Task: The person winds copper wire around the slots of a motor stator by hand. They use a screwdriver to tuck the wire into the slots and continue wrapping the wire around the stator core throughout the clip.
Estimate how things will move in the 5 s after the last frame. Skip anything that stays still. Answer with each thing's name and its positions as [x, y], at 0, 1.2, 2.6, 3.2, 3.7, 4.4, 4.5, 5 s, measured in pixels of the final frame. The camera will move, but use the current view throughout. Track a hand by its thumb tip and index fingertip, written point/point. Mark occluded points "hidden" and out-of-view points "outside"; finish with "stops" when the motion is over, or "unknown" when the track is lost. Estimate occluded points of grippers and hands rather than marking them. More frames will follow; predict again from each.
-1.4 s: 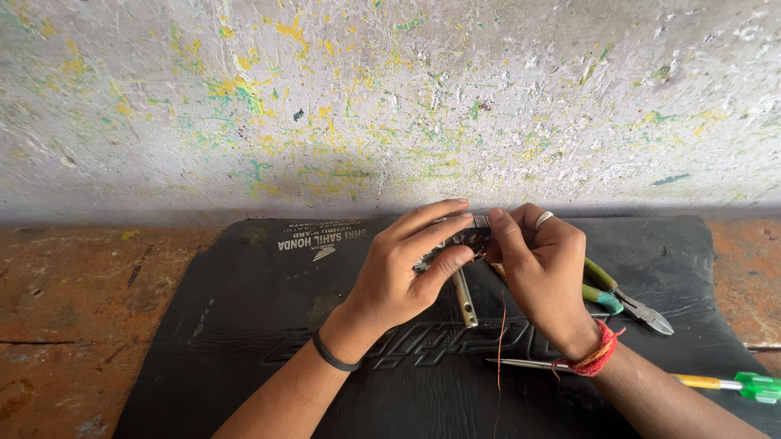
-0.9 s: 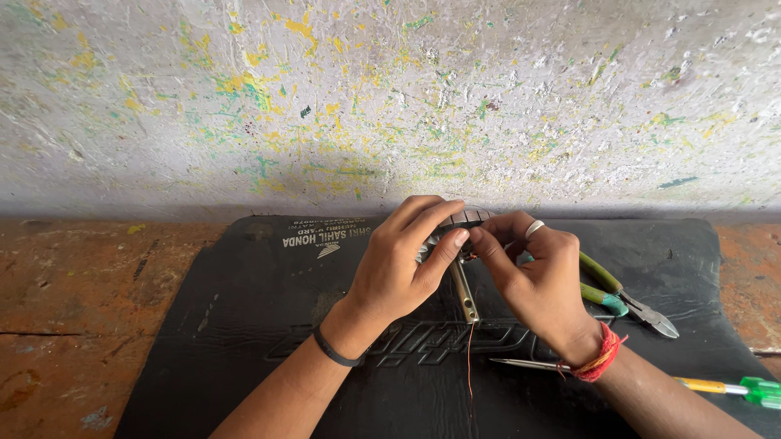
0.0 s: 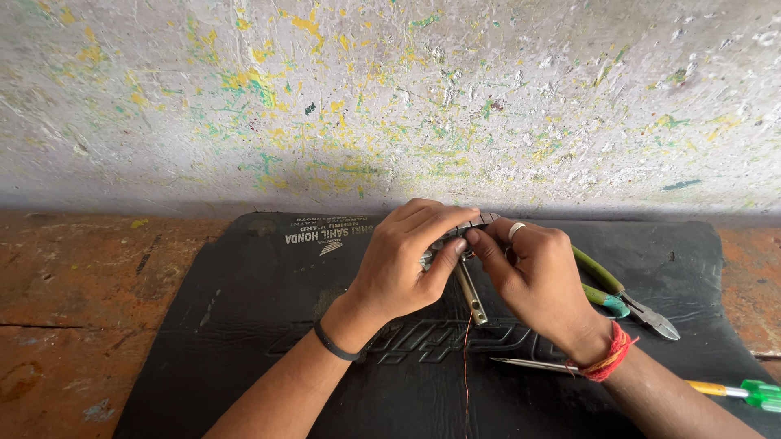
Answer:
round motor stator with shaft: [458, 246] [439, 229] [440, 233] [446, 253] [449, 253] stops
thin copper wire: [466, 348] [463, 346] [457, 332] [451, 352] [454, 358] [460, 363] [467, 368] [455, 357]
small yellow-handled screwdriver: hidden [493, 237] [563, 189] [521, 255] [496, 286] [498, 292] [507, 291] [553, 205]
left hand: [467, 242]/[476, 210] [433, 212]/[427, 193] [444, 223]/[438, 188] [449, 233]/[449, 209] [455, 236]/[452, 211] [455, 242]/[454, 214] [462, 245]/[462, 215] [458, 235]/[455, 212]
right hand: [478, 237]/[483, 244] [448, 301]/[457, 295] [543, 201]/[553, 194] [495, 256]/[516, 236] [476, 273]/[489, 265] [479, 279]/[485, 272] [486, 277]/[492, 272] [540, 224]/[546, 233]

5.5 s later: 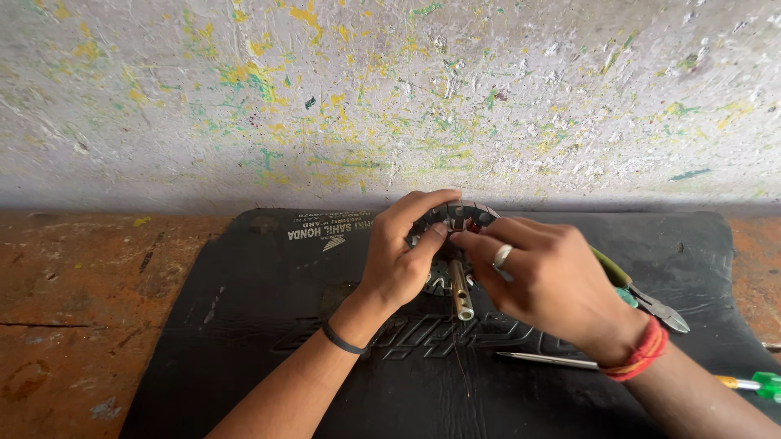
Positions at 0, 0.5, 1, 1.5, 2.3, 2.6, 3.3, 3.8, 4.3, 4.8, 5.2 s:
thin copper wire: [459, 354] [470, 357] [497, 327] [516, 328] [507, 345] [509, 348] [513, 356] [463, 358] [448, 304] [476, 350] [465, 358]
left hand: [442, 226]/[456, 193] [440, 245]/[465, 243] [463, 246]/[479, 221] [453, 241]/[469, 210] [456, 229]/[455, 214] [459, 235]/[456, 218] [444, 228]/[453, 213] [455, 230]/[453, 199] [455, 229]/[450, 204] [452, 222]/[444, 196] [458, 227]/[453, 189]
right hand: [479, 264]/[466, 244] [478, 280]/[462, 267] [495, 216]/[498, 204] [500, 224]/[519, 225] [479, 242]/[481, 237] [478, 244]/[480, 239] [468, 262]/[475, 262] [466, 318]/[455, 314] [407, 428]/[410, 397] [473, 267]/[486, 236] [469, 271]/[484, 277]

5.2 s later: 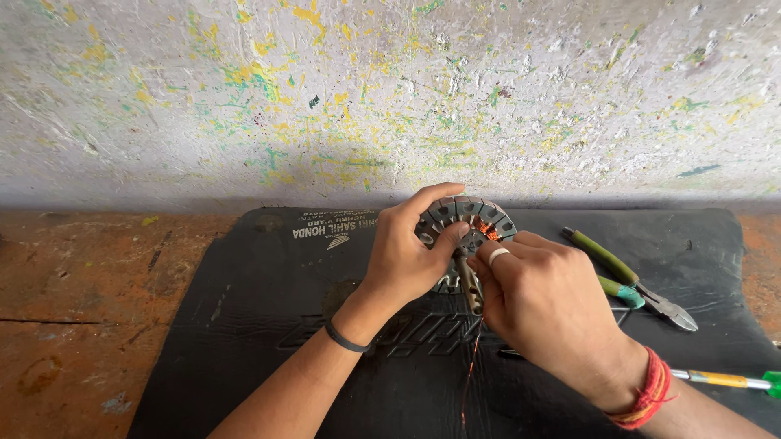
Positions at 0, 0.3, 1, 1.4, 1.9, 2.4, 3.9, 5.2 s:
round motor stator with shaft: [464, 243] [464, 243] [469, 247] [460, 246] [475, 255] [469, 249] [458, 248] [461, 245]
thin copper wire: [472, 356] [474, 360] [456, 361] [487, 355] [501, 338] [483, 352] [487, 353] [505, 359]
left hand: [466, 225]/[462, 188] [462, 228]/[480, 199] [454, 231]/[479, 212] [445, 238]/[472, 234] [468, 252]/[479, 238] [470, 244]/[475, 210] [452, 226]/[469, 219] [465, 229]/[454, 196]
right hand: [477, 269]/[493, 275] [474, 285]/[478, 278] [472, 262]/[488, 260] [495, 265]/[493, 270] [499, 222]/[497, 216] [501, 229]/[498, 205] [487, 248]/[488, 240] [483, 292]/[490, 298]

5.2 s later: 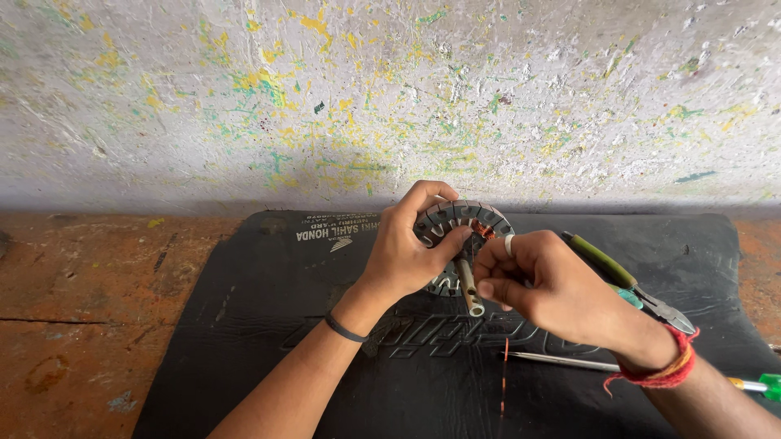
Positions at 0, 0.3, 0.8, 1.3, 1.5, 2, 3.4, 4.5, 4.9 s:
round motor stator with shaft: [463, 248] [469, 245] [470, 248] [476, 252] [478, 254] [474, 252] [459, 252] stops
thin copper wire: [505, 360] [509, 371] [503, 401] [476, 343] [476, 343] [472, 341] [460, 347] [458, 343] [506, 360]
left hand: [467, 232]/[457, 199] [467, 226]/[463, 199] [451, 238]/[488, 223] [479, 244]/[478, 213] [482, 245]/[494, 213] [474, 228]/[480, 193] [456, 233]/[465, 214] [448, 208]/[452, 229] [458, 229]/[462, 224]
right hand: [484, 294]/[491, 299] [480, 329]/[489, 329] [472, 378]/[484, 374] [520, 215]/[515, 224] [522, 215]/[517, 227] [528, 215]/[520, 225] [490, 252]/[488, 246] [479, 263]/[479, 250] [504, 287]/[505, 297]

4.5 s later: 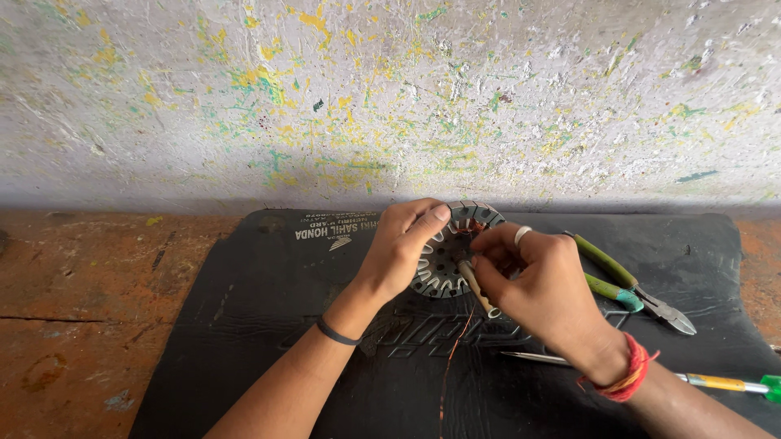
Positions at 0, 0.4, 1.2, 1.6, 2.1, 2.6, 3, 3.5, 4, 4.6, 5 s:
round motor stator with shaft: [456, 251] [462, 251] [461, 245] [462, 245] [460, 247] [457, 246] [467, 250] [461, 247] [471, 254] [472, 258] [477, 262]
thin copper wire: [456, 344] [505, 362] [454, 360] [448, 373] [434, 315] [509, 249] [503, 373] [485, 362] [496, 356] [494, 364] [499, 363]
left hand: [445, 208]/[450, 229] [456, 230]/[460, 225] [463, 223]/[459, 200] [462, 222]/[457, 206] [453, 220]/[449, 189] [433, 237]/[448, 246] [447, 229]/[476, 218] [438, 237]/[466, 239] [479, 243]/[478, 218] [478, 238]/[484, 222] [477, 249]/[486, 229]
right hand: [477, 263]/[477, 250] [502, 288]/[503, 297] [473, 299]/[462, 286] [475, 349]/[450, 333] [430, 419]/[418, 397] [579, 218]/[555, 251] [469, 256]/[480, 265] [488, 236]/[486, 231] [500, 220]/[500, 214] [503, 226]/[503, 219] [504, 221]/[506, 219]

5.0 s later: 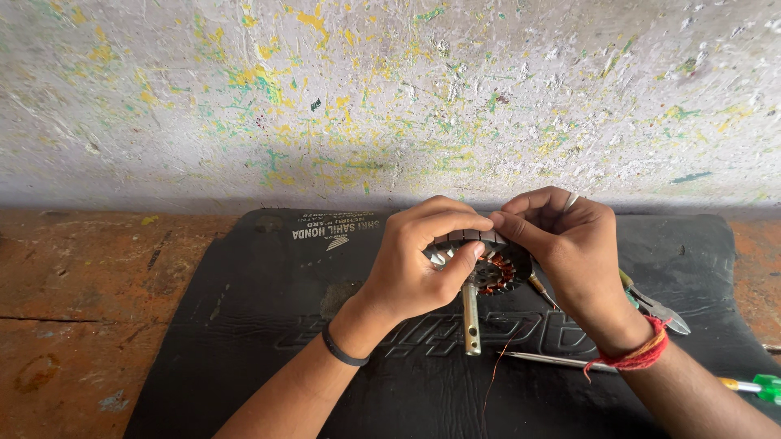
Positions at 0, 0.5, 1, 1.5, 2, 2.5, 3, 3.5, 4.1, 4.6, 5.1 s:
round motor stator with shaft: [477, 259] [476, 258] [473, 253] [463, 246] [461, 244] [451, 239] [460, 243] [455, 242] [458, 244] [450, 229] [458, 234]
thin copper wire: [499, 360] [480, 360] [460, 366] [467, 353] [474, 360] [476, 338] [469, 361] [444, 317] [465, 348] [485, 351] [455, 346]
left hand: [478, 245]/[487, 225] [481, 249]/[474, 228] [474, 251]/[476, 226] [465, 237]/[466, 223] [450, 226]/[458, 223] [432, 212]/[440, 213] [457, 224]/[450, 195] [450, 218]/[448, 196] [464, 223]/[451, 203] [460, 217]/[441, 197] [462, 227]/[468, 212]
right hand: [504, 217]/[506, 215] [506, 223]/[508, 210] [498, 241]/[501, 213] [493, 235]/[505, 236] [481, 259]/[477, 255] [480, 262]/[478, 259] [472, 311]/[466, 314] [448, 392]/[432, 386] [483, 266]/[502, 293] [458, 252]/[461, 242] [458, 324]/[461, 320]

